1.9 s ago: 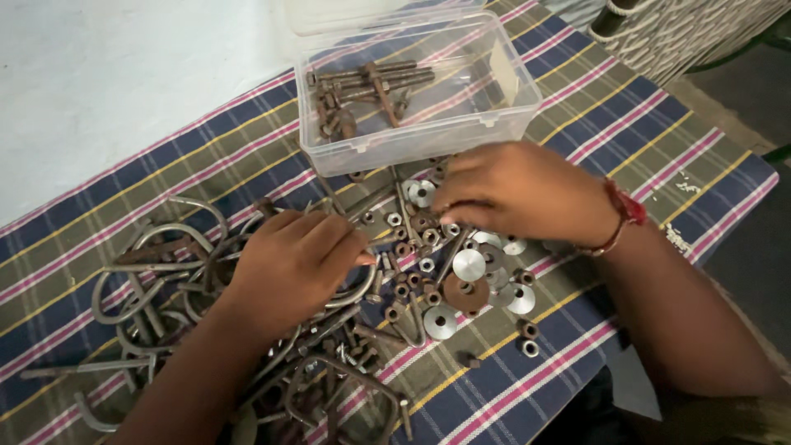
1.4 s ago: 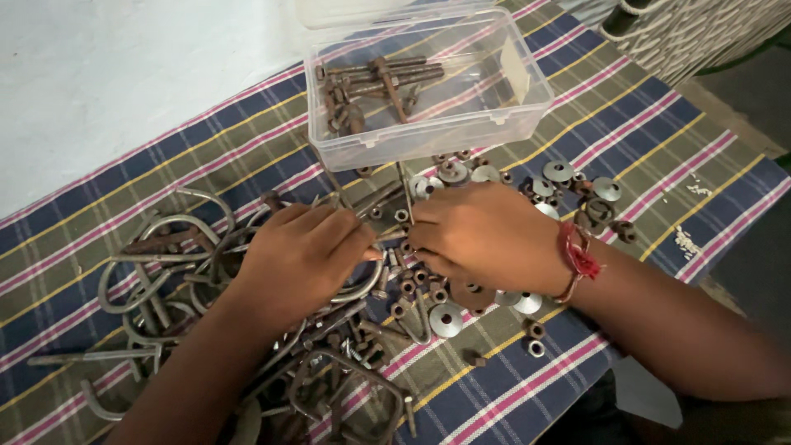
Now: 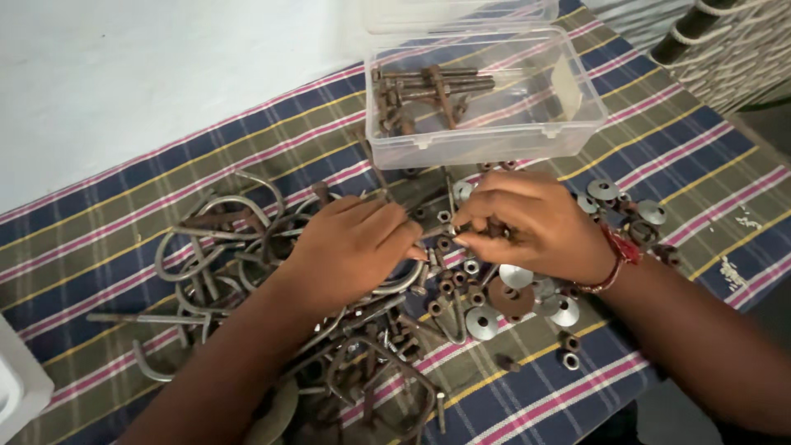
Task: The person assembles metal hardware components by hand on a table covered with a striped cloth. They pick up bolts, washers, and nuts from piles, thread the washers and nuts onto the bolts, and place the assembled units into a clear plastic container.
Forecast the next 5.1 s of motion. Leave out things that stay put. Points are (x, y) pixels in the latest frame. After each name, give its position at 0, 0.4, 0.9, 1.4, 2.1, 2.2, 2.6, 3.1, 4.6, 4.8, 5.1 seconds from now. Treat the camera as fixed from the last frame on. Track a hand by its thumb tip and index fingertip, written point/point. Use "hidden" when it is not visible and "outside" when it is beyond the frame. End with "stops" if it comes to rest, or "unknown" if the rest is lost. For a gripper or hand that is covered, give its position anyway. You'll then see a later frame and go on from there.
small silver hex nut: (454, 230) (450, 228) (448, 223) (446, 222) (454, 229) (453, 224) (451, 230) (449, 227) (472, 211) (478, 217) (475, 229)
left hand: (419, 254)/(411, 237) (421, 255)/(410, 238) (421, 253)/(411, 233) (417, 247)/(408, 231) (423, 255)/(407, 237) (422, 253)/(405, 234) (420, 251)/(406, 240) (418, 245)/(402, 251) stops
right hand: (457, 242)/(463, 219) (457, 241)/(461, 219) (454, 235)/(457, 214) (453, 249)/(449, 209) (453, 238)/(460, 226) (455, 252)/(448, 212) (449, 247)/(455, 222) (450, 239)/(461, 222) (484, 217)/(473, 202) (488, 220)/(483, 197) (486, 225)/(486, 198)

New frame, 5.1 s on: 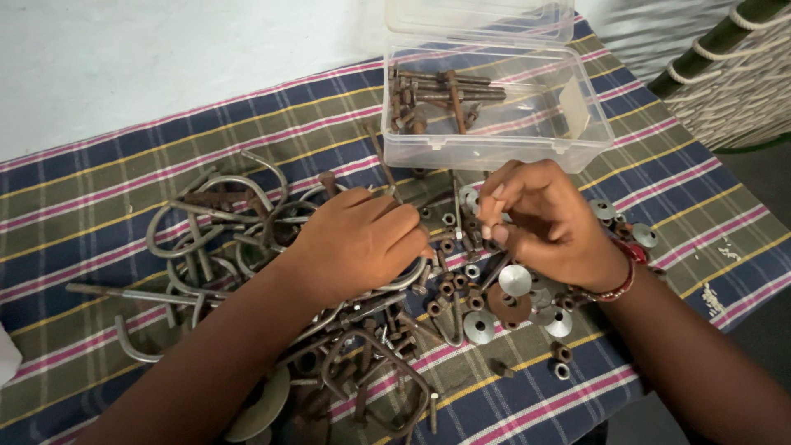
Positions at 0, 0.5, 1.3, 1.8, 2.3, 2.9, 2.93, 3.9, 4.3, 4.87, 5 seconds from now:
small silver hex nut: (487, 231) (475, 237) (460, 231) (461, 238) stops
left hand: (428, 254)/(407, 244) (426, 253)/(409, 242) (430, 252)/(407, 246) (430, 251)/(409, 248) (423, 245)/(411, 248) stops
right hand: (496, 229)/(503, 202) (487, 236)/(498, 205) (463, 250)/(470, 225) (462, 254)/(466, 237) (460, 260)/(463, 232) (461, 257)/(463, 230) stops

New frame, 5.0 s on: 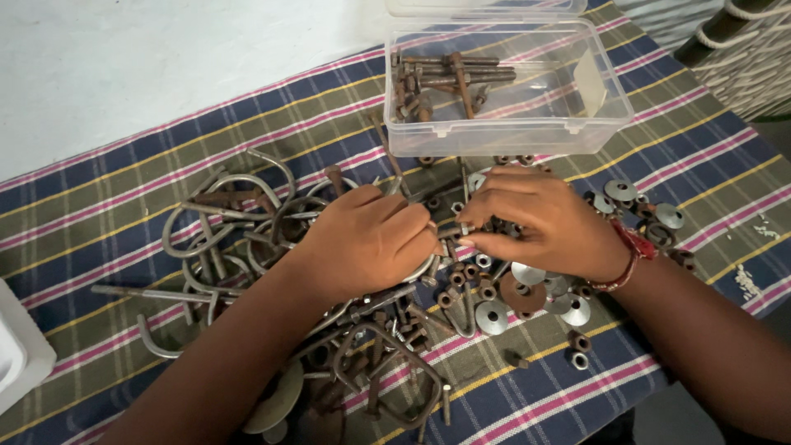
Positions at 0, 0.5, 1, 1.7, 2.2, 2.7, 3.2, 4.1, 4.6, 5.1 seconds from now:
left hand: (422, 235)/(417, 238) (428, 242)/(412, 243) (433, 244)/(413, 243) (420, 233)/(411, 242) (420, 235)/(410, 242) (417, 232)/(410, 242) (416, 235)/(412, 243) (417, 235)/(410, 245) (417, 237)/(415, 241) (441, 267)/(430, 233)
right hand: (468, 244)/(469, 220) (465, 243)/(469, 223) (472, 251)/(466, 211) (459, 249)/(464, 218) (455, 245)/(461, 212) (458, 243)/(466, 220) (459, 251)/(468, 221) (455, 258)/(465, 230) (458, 253)/(469, 229) (460, 252)/(462, 225)

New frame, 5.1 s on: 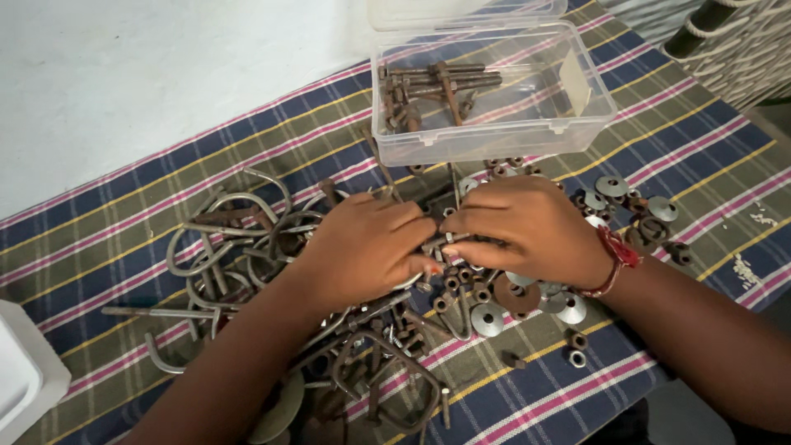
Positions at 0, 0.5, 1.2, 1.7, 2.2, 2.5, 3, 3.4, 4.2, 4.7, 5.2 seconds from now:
left hand: (435, 271)/(422, 238) (431, 259)/(422, 238) (435, 264)/(414, 235) (432, 261)/(415, 250) (422, 255)/(412, 250) (414, 245)/(404, 248) (421, 250)/(406, 253) (418, 253)/(406, 253) (436, 263)/(426, 230) (435, 261)/(431, 233) (434, 264)/(428, 238)

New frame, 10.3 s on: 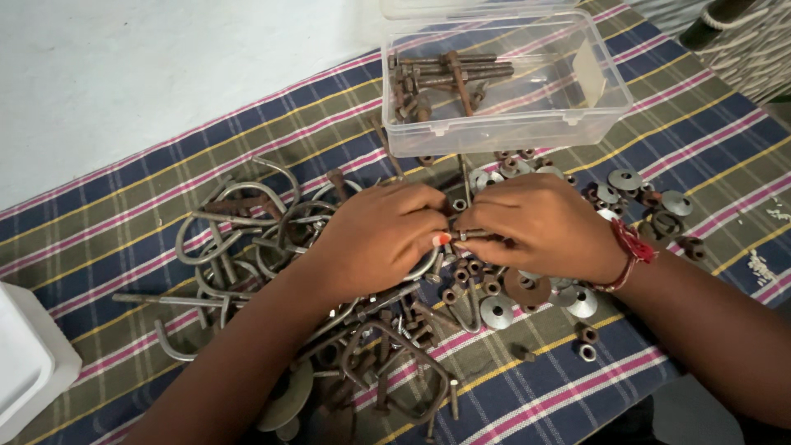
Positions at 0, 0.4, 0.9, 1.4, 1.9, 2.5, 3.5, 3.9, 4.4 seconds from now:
left hand: (440, 245)/(441, 228) (445, 248)/(437, 232) (447, 245)/(443, 228) (443, 249)/(437, 231) (446, 260)/(437, 229) (450, 246)/(440, 216) (454, 246)/(433, 223) (453, 247)/(436, 221) (449, 242)/(438, 217)

